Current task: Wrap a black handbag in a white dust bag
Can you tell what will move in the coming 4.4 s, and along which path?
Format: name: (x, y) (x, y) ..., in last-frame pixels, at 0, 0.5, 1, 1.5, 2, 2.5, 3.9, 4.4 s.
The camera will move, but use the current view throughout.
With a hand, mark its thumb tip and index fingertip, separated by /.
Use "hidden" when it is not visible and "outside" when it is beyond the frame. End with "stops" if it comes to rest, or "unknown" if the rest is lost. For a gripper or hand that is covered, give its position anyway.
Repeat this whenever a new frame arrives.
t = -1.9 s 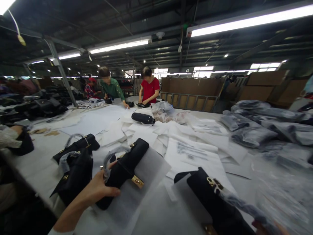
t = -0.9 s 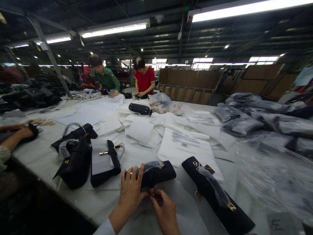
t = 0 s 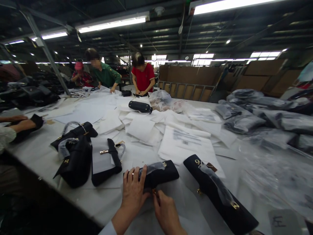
black handbag with gold clasp: (155, 178) (155, 177) (155, 175) (151, 182) (151, 180) (154, 179) (152, 176) (150, 172)
left hand: (147, 188)/(145, 166) (148, 190)/(145, 166) (144, 180)/(141, 157) (142, 161)/(145, 151) (142, 160)/(143, 156) (140, 188)/(147, 172) (146, 181)/(150, 163) (153, 181)/(150, 162)
right hand: (156, 194)/(154, 199) (155, 194)/(156, 192) (162, 194)/(157, 175) (165, 194)/(158, 185) (168, 193)/(161, 188) (162, 181)/(159, 181) (153, 183)/(154, 191) (166, 176)/(172, 178)

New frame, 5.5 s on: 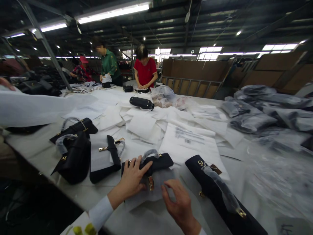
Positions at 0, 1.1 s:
black handbag with gold clasp: (148, 172) (145, 163)
left hand: (143, 186)/(152, 162) (143, 166)/(147, 159)
right hand: (165, 185)/(165, 180) (151, 167)/(148, 166)

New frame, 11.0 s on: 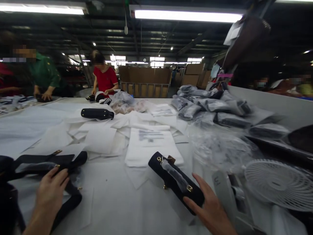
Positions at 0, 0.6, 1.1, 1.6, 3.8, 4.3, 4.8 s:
black handbag with gold clasp and tag: (176, 181) (171, 182) (150, 213) outside (139, 200) (139, 205) (138, 210)
white foam sheet: (100, 140) (100, 140) (100, 140) (100, 140) (100, 140) (103, 140) (93, 144)
left hand: (69, 165)/(64, 167) (156, 187)/(153, 157) (130, 210)/(127, 193) outside/(110, 221) (121, 203)/(119, 183) (115, 144)/(105, 138) (86, 158)/(88, 147)
right hand: (186, 193)/(193, 174) (182, 189)/(183, 179) (166, 191)/(173, 204) outside/(152, 219) unknown

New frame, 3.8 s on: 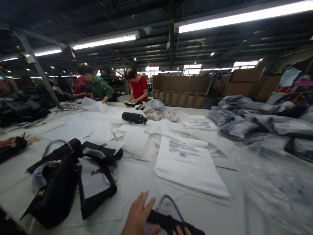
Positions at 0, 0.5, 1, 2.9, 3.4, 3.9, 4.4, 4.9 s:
black handbag with gold clasp and tag: (171, 224) (170, 230) outside outside outside outside (174, 214) (174, 214)
white foam sheet: (134, 142) (135, 144) (133, 148) hidden hidden outside outside outside
left hand: (151, 217)/(148, 193) (145, 150)/(138, 143) (127, 160)/(130, 149) outside outside outside/(150, 210) (157, 231)/(155, 203) outside/(159, 225)

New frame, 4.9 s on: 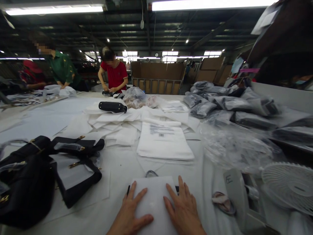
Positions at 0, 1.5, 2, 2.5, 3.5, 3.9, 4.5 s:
white foam sheet: (154, 206) (171, 195) hidden hidden hidden hidden hidden

